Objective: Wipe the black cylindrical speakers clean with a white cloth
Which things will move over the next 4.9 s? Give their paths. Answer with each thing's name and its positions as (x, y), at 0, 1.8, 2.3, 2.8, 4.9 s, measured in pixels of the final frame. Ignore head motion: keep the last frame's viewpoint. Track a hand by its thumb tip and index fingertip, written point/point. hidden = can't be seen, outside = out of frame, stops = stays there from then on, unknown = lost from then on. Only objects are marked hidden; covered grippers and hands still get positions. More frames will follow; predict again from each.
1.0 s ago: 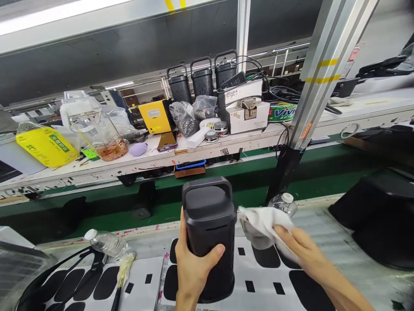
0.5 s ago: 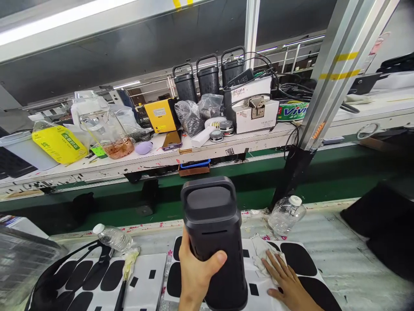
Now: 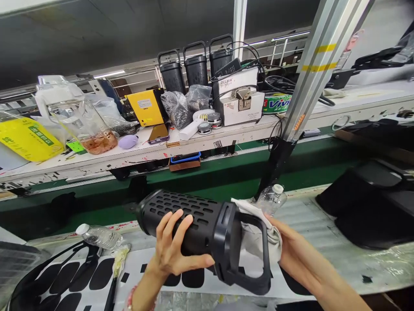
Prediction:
black cylindrical speaker with handle: (197, 232) (182, 187) (181, 179) stops
black cylindrical speaker with handle: (354, 187) (354, 187) (354, 187) (354, 187) (220, 218)
white cloth: (260, 230) (194, 192) (188, 195) (229, 218) hidden
left hand: (205, 253)/(189, 217) (155, 247)/(153, 240) unknown
right hand: (259, 215)/(253, 211) (187, 177)/(193, 185) (189, 198)/(187, 195) (253, 203)/(244, 195) (256, 212)/(250, 215)

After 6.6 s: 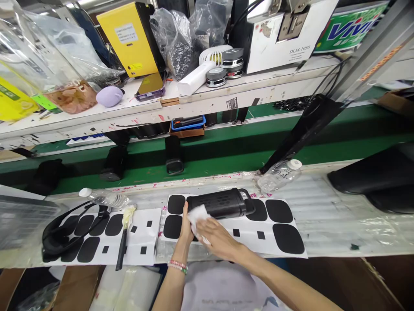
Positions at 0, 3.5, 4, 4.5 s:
white cloth: (199, 219) hidden (313, 188) (306, 161)
clear plastic bottle with white cap: (278, 176) hidden (339, 194) (284, 180)
left hand: (188, 203)/(196, 204) (204, 215)/(191, 193) (204, 219)/(189, 194) (206, 224)/(189, 199)

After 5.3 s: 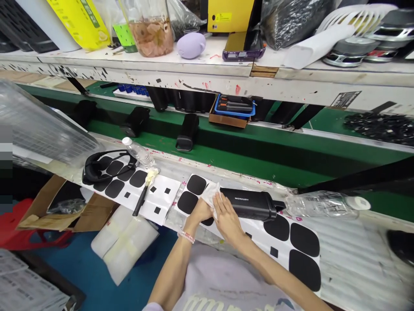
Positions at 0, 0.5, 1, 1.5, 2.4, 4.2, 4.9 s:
black cylindrical speaker with handle: (246, 204) (243, 202) (241, 204) (240, 205) (239, 204) (240, 200) (238, 199)
white cloth: (212, 195) (227, 186) (241, 191) (240, 192) (253, 200) (283, 200) (203, 212)
left hand: (217, 202)/(221, 189) (223, 213)/(215, 184) (220, 205)/(211, 185) (213, 201)/(210, 189) (210, 199)/(210, 190) (215, 187)/(211, 178) (212, 199)/(209, 186)
right hand: (213, 202)/(211, 190) (232, 185)/(228, 184) (241, 190)/(238, 187) (240, 192)/(239, 188) (260, 190)/(254, 193) (288, 198)/(276, 204) (213, 218)/(209, 215)

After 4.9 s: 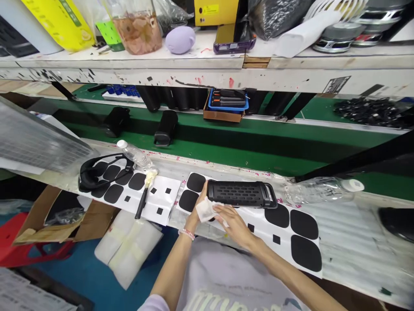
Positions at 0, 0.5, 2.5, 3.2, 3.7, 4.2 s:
black cylindrical speaker with handle: (239, 194) (236, 196) (241, 198) (245, 218) (257, 220) (251, 221)
white cloth: (207, 210) (232, 184) (233, 191) (227, 210) (294, 219) (286, 230)
left hand: (215, 196)/(210, 183) (210, 192)/(208, 185) (223, 198)/(209, 181) (222, 232)/(208, 199) (233, 237)/(227, 202) (210, 199)/(213, 209)
right hand: (217, 215)/(213, 212) (238, 183)/(235, 180) (237, 194)/(233, 186) (227, 217)/(221, 205) (301, 221)/(292, 218) (287, 215)/(283, 220)

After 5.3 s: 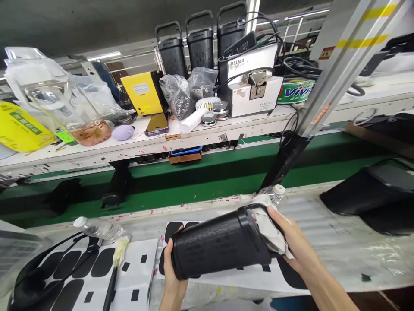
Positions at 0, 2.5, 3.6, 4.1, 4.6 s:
black cylindrical speaker with handle: (221, 243) (180, 174) stops
black cylindrical speaker with handle: (364, 190) (234, 242) (225, 226) (236, 220) (218, 244)
white cloth: (270, 230) (298, 236) hidden (283, 211) (306, 188)
left hand: (169, 236)/(179, 224) (199, 228)/(208, 228) (193, 284)/(160, 207) (174, 254)/(166, 204) (186, 236)/(186, 232)
right hand: (266, 206)/(263, 215) (293, 221)/(287, 220) (261, 214)/(246, 218) (278, 199)/(272, 202) (293, 195)/(291, 184)

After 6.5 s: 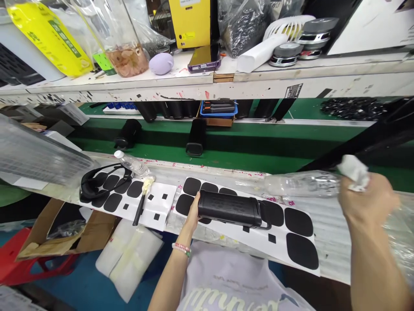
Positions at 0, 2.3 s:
black cylindrical speaker with handle: (230, 209) (225, 202)
white cloth: (354, 172) (260, 200)
clear plastic bottle with white cap: (304, 185) (284, 185)
right hand: (340, 174)/(341, 180) (253, 205)/(252, 198)

